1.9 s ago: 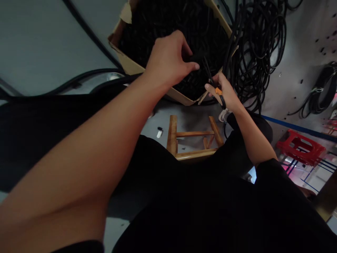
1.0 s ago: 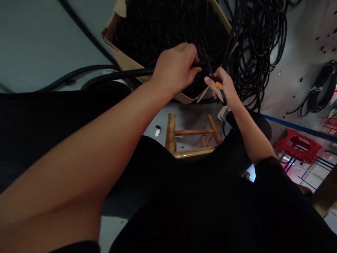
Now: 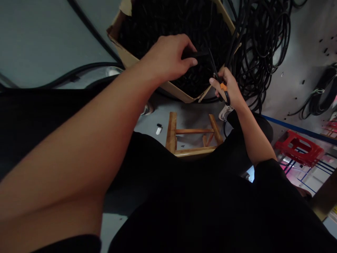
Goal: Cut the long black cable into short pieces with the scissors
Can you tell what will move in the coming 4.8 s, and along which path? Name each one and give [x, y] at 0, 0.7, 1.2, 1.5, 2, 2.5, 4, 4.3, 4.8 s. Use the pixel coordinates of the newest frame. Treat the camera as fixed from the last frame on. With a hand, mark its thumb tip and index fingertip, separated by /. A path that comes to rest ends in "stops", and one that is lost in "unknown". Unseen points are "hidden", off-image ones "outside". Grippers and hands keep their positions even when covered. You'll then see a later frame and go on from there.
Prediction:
long black cable: [112, 79] [140, 77] [117, 78] [132, 77] [131, 67] [135, 57] [138, 74] [127, 68] [120, 73]
left hand: [195, 61]/[196, 56] [203, 72]/[206, 64] [197, 62]/[200, 50] [203, 69]/[205, 58] [201, 66]/[200, 63] [200, 68]/[204, 66] [205, 72]/[205, 70] [201, 69]/[199, 71] [204, 72]/[202, 75]
right hand: [207, 74]/[217, 79] [201, 76]/[214, 79] [204, 81]/[213, 82] [202, 78]/[212, 81] [203, 81]/[215, 82] [205, 77]/[213, 82] [201, 80]/[215, 81] [201, 82]/[214, 82] [204, 83]/[216, 82]

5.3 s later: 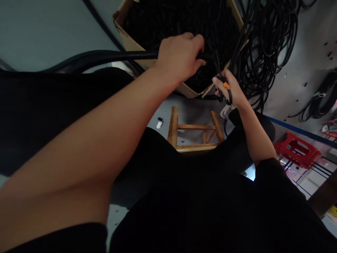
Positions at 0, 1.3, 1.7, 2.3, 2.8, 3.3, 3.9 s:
black scissors with orange tag: [222, 79] [222, 80] [221, 81] [221, 81] [220, 81] [219, 83] [215, 82]
long black cable: [137, 55] [141, 62] [115, 72] [143, 64] [125, 69] [139, 63] [134, 64]
left hand: [204, 62]/[206, 55] [206, 66]/[205, 61] [195, 59]/[197, 52] [206, 72]/[206, 63] [199, 61]/[201, 48] [204, 71]/[204, 66] [202, 72]/[204, 71]
right hand: [209, 76]/[217, 81] [207, 77]/[217, 80] [207, 82]/[214, 82] [207, 75]/[212, 83] [206, 79]/[212, 82] [207, 81]/[212, 84] [206, 81]/[211, 85]

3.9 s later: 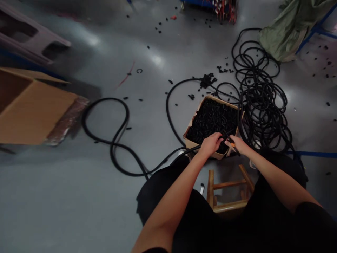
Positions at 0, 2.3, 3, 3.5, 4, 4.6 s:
black scissors with orange tag: [230, 141] [226, 144] [226, 144] [226, 144] [225, 142] [224, 145]
long black cable: [189, 150] [189, 150] [189, 150] [191, 150] [189, 154] [210, 145]
left hand: [220, 138]/[221, 137] [220, 139]/[220, 137] [220, 138]/[221, 137] [220, 139]/[219, 138] [218, 135]/[216, 136] [217, 137]/[212, 144]
right hand: [223, 143]/[228, 143] [223, 145]/[224, 145] [223, 145]/[226, 146] [222, 145]/[226, 146] [222, 143]/[224, 142] [220, 146]/[219, 140]

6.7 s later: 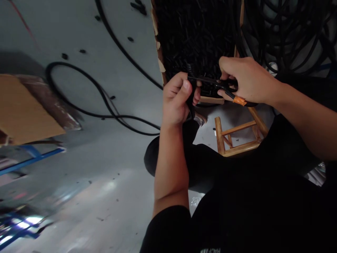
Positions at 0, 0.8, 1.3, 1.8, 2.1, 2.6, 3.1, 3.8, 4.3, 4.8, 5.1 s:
black scissors with orange tag: [223, 85] [217, 83] [220, 87] [226, 81] [225, 82] [216, 79] [118, 55] [105, 56] [114, 62] [125, 66] [132, 68]
long black cable: [190, 100] [195, 81] [196, 96] [192, 95] [188, 94] [173, 106] [159, 118] [123, 70] [126, 78] [136, 82] [141, 84]
cardboard box of cable pieces: [197, 37] [197, 37] [197, 37] [197, 37] [197, 37] [197, 37] [189, 50] [193, 50] [198, 42] [192, 36] [192, 36]
left hand: [185, 81]/[197, 86] [203, 78]/[197, 84] [195, 80]/[202, 87] [186, 71]/[190, 79] [187, 74]/[184, 74] unknown
right hand: [220, 95]/[225, 85] [218, 89]/[218, 80] [217, 94]/[221, 85] [222, 88]/[226, 78] [226, 91]/[225, 78] [216, 96]/[212, 81] [240, 84]/[237, 74] [225, 83]/[227, 84] [241, 73]/[244, 73] [226, 48]/[231, 28] [208, 53]/[210, 37]

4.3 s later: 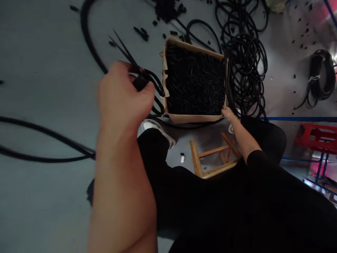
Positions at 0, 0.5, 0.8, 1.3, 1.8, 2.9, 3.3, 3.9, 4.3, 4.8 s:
black scissors with orange tag: [139, 70] [148, 76] [153, 79] [161, 84] [165, 86] [174, 89] [175, 91] [168, 88] [161, 86] [152, 81]
long black cable: [140, 83] [148, 89] [153, 92] [161, 97] [166, 99] [175, 97] [175, 98] [171, 94] [165, 92] [157, 90]
cardboard box of cable pieces: [195, 82] [194, 77] [194, 77] [194, 77] [194, 77] [194, 77] [194, 77] [197, 81] [195, 80] [194, 73]
right hand: [217, 108]/[219, 109] [210, 91]/[215, 83] [196, 90]/[199, 81] [186, 105]/[183, 94] [182, 89]/[180, 80] [241, 107]/[244, 106] [227, 115]/[230, 110] [222, 111]/[222, 113] [208, 108]/[206, 110] [208, 103]/[206, 106]

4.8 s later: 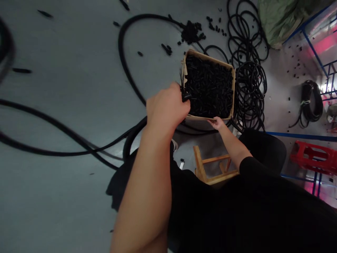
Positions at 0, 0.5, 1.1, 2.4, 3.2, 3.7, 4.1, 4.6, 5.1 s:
black scissors with orange tag: [184, 90] [183, 88] [188, 88] [193, 93] [194, 92] [194, 93] [192, 94] [193, 94] [192, 90]
long black cable: [186, 97] [185, 96] [189, 94] [193, 98] [194, 99] [194, 100] [192, 100] [193, 99] [193, 96]
cardboard box of cable pieces: [209, 87] [209, 92] [212, 92] [210, 94] [208, 94] [207, 94] [207, 93] stops
left hand: [187, 101]/[185, 92] [189, 99]/[186, 92] [194, 97]/[188, 90] [193, 101]/[186, 96] [197, 101]/[189, 96] [195, 101]/[189, 97] [196, 100]/[187, 96] [196, 101]/[188, 96] [193, 100]/[186, 96]
right hand: [214, 114]/[212, 116] [214, 118]/[212, 120] [219, 117]/[218, 118] [217, 121]/[214, 123] [215, 121]/[212, 122] [212, 121]/[210, 122] [209, 126]/[211, 125] [205, 127]/[208, 127] [206, 122]/[206, 124]

